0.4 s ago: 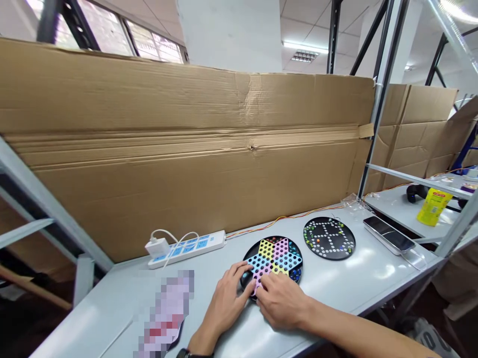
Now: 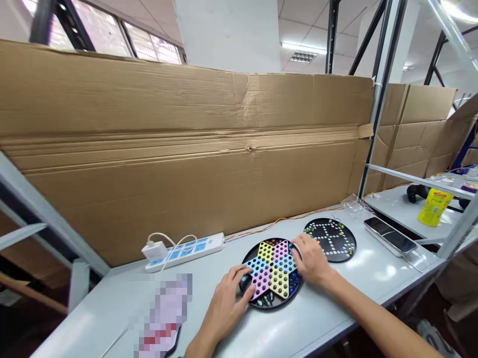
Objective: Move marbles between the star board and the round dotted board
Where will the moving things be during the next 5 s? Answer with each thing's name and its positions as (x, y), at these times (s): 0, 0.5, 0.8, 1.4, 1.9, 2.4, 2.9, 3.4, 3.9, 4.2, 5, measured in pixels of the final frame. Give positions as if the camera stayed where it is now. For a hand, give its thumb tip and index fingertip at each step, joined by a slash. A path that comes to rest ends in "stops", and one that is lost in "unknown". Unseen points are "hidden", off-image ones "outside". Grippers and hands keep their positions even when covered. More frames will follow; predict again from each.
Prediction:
right hand: (292, 251)/(288, 246) (329, 223)/(328, 222) (318, 228)/(312, 227) (310, 237)/(303, 240) (289, 248)/(286, 248) (271, 302)/(271, 306) (260, 313)/(272, 308) (261, 316)/(272, 310) (260, 320)/(267, 308) (264, 327)/(268, 308) (289, 294)/(280, 274)

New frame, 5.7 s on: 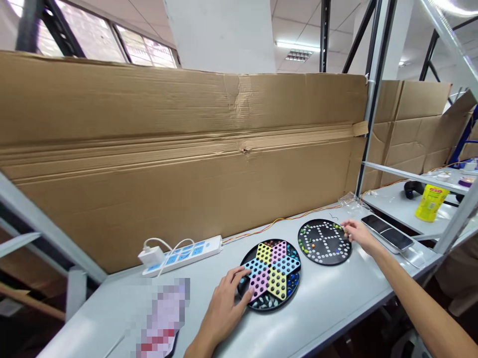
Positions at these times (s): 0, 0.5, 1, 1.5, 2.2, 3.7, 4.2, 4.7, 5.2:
left hand: (249, 286)/(251, 275) (249, 286)/(251, 275) (250, 286)/(252, 275) (249, 287)/(252, 275) (249, 286)/(252, 275) (226, 277)/(231, 265) (231, 276)/(235, 267) stops
right hand: (341, 228)/(343, 227) (330, 226)/(333, 225) (326, 225)/(329, 226) (323, 224)/(323, 224) (312, 223)/(317, 231) (237, 285)/(233, 284) unknown

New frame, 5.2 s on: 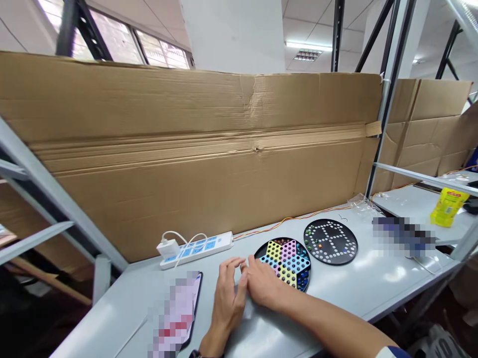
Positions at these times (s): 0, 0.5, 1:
left hand: (240, 272)/(245, 262) (252, 274)/(255, 270) (256, 276)/(259, 274)
right hand: (239, 272)/(238, 276) (287, 239)/(284, 239) (317, 230)/(314, 231)

